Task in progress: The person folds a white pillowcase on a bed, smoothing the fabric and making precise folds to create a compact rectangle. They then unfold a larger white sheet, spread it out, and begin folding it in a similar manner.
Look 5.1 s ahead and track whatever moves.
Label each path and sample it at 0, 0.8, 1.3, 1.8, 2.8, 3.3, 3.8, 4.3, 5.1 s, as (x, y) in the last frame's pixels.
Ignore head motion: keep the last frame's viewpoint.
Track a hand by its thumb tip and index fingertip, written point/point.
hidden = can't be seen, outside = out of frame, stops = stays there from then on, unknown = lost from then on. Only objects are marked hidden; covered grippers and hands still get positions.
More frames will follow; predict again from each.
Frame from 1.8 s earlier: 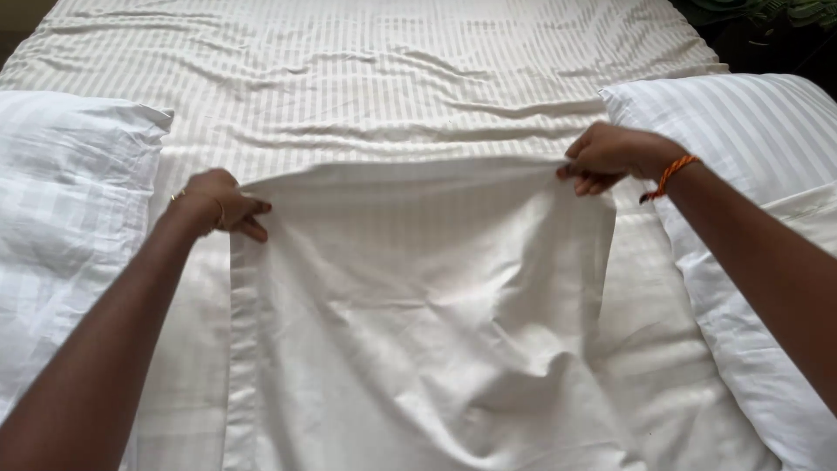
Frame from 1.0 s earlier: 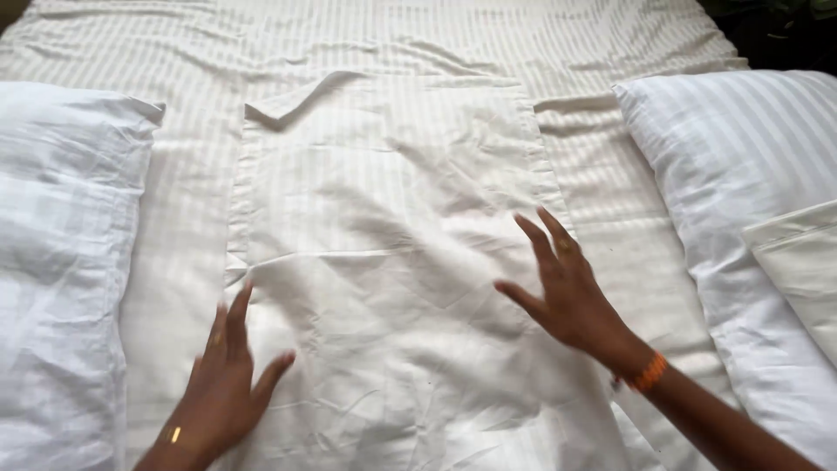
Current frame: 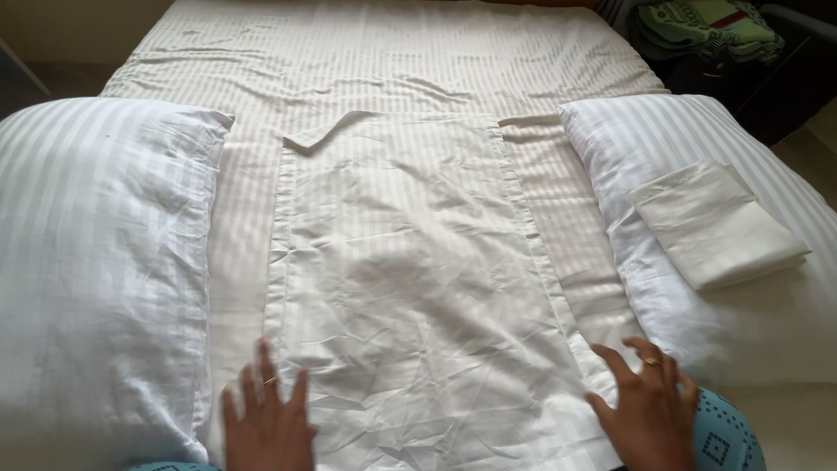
white striped pillowcase: (412, 272) (407, 279) (400, 267) (406, 255) (404, 243) (405, 269) (410, 270) (410, 275) (405, 278)
left hand: (308, 425)/(302, 369) (367, 360)/(348, 310) (370, 305)/(341, 264) (375, 257)/(342, 221) (372, 188)/(342, 158) (358, 238)/(332, 209) (315, 450)/(304, 370) (291, 464)/(263, 431) (392, 376)/(345, 329)
right hand: (585, 400)/(595, 348) (451, 332)/(475, 291) (454, 303)/(476, 262) (449, 262)/(472, 224) (437, 191)/(459, 161) (451, 237)/(469, 206) (474, 313)/(499, 280) (487, 413)/(531, 379) (426, 388)/(451, 340)

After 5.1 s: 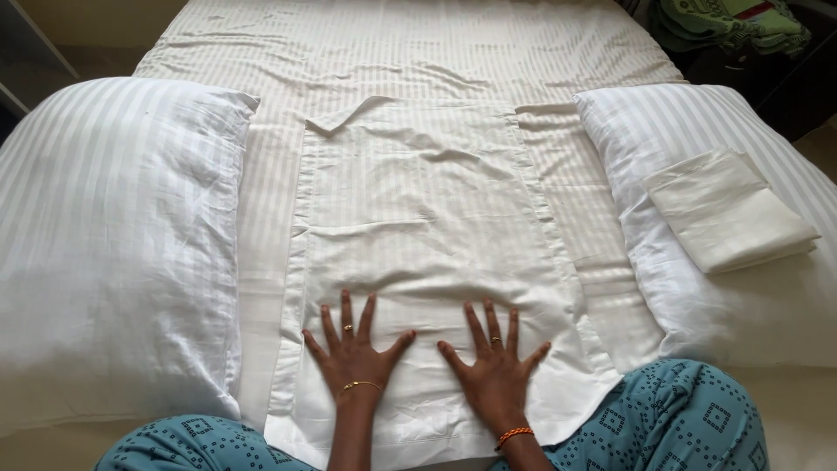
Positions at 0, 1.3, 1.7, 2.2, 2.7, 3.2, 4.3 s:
left hand: (412, 337)/(370, 293) (451, 352)/(436, 309) (439, 331)/(431, 294) (436, 266)/(426, 235) (434, 238)/(428, 209) (435, 255)/(426, 225) (428, 351)/(372, 320)
right hand: (443, 350)/(467, 306) (455, 350)/(457, 308) (441, 329)/(442, 297) (440, 275)/(442, 245) (439, 242)/(438, 217) (439, 259)/(442, 230) (460, 359)/(488, 316)

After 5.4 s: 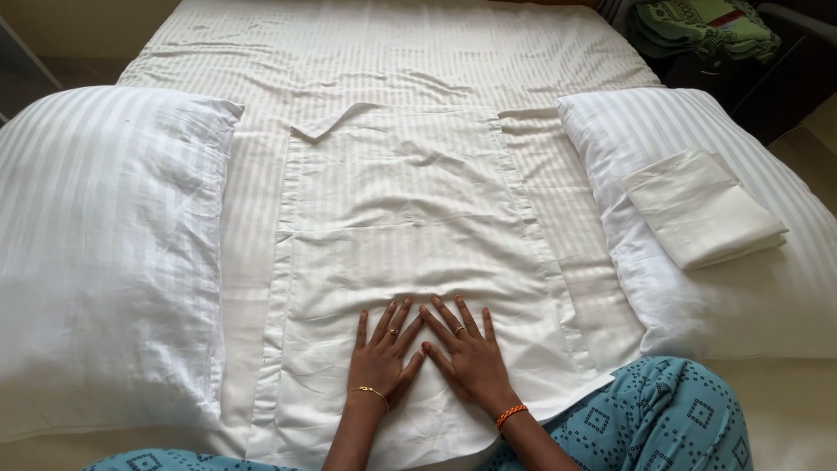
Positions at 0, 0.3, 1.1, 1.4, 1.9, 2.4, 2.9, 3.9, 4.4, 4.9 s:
white striped pillowcase: (412, 249) (411, 251) (407, 221) (407, 222) (414, 236) (413, 256) (417, 263) (414, 253) (428, 270) (419, 303)
left hand: (426, 353)/(422, 313) (422, 312)/(408, 268) (409, 204)/(395, 174) (397, 196)/(383, 169) (385, 236)/(373, 207) (394, 322)/(374, 280) (427, 444)/(367, 345) (287, 382)/(263, 395) (238, 412)/(216, 397) unknown
right hand: (425, 346)/(423, 308) (429, 312)/(436, 271) (425, 204)/(437, 174) (437, 198)/(447, 170) (469, 245)/(480, 217) (495, 316)/(511, 283) (493, 372)/(527, 332) (570, 378)/(574, 343) (682, 414)/(677, 395) (624, 423)/(621, 372)

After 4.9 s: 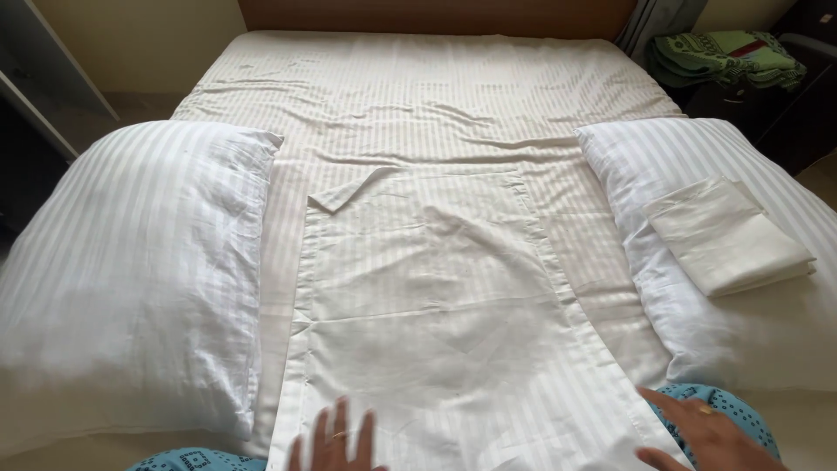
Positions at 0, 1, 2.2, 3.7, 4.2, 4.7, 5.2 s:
white striped pillowcase: (438, 321) (429, 300) (421, 276) (421, 282) (432, 297) (437, 311) (439, 324)
right hand: (648, 450)/(644, 396) (443, 301)/(453, 261) (435, 214)/(451, 190) (468, 206)/(495, 183) (485, 237)/(508, 213) (501, 292)/(523, 263) (532, 319)/(566, 287)

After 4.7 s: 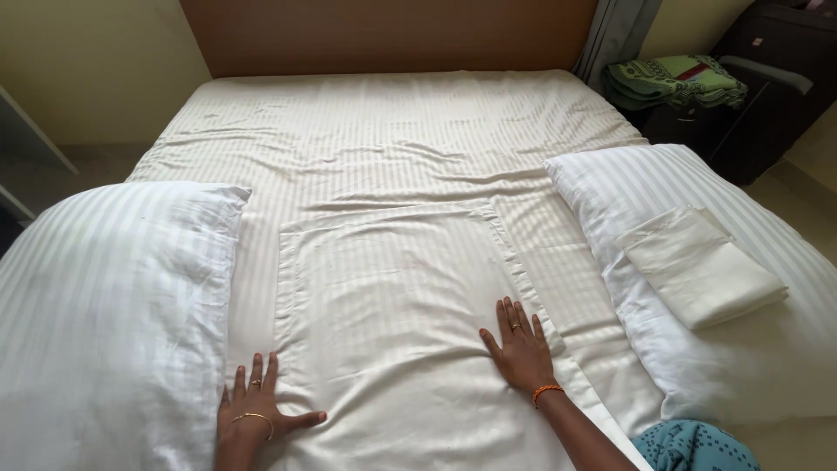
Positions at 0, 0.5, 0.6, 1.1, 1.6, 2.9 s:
white striped pillowcase: (418, 360) (422, 377) (420, 370) (410, 362) (401, 338) (396, 307)
left hand: (326, 419)/(271, 353) outside/(324, 409) (387, 450)/(371, 386) (404, 395)/(377, 347) (377, 331)/(349, 292) (348, 221)/(326, 199)
right hand: (482, 333)/(501, 299) (517, 361)/(547, 325) (463, 382)/(476, 337) (460, 360)/(475, 319) (459, 319)/(477, 283) (452, 208)/(470, 186)

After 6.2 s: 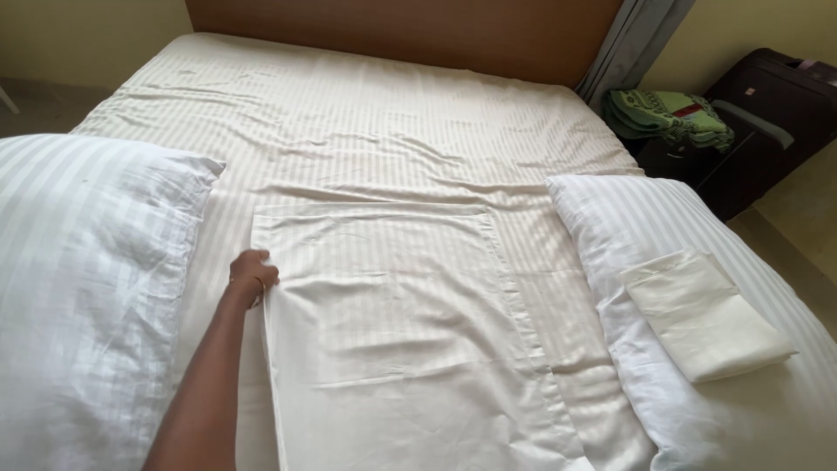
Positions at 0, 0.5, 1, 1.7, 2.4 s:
white striped pillowcase: (405, 366) (425, 338) (449, 302) (442, 352) (451, 355)

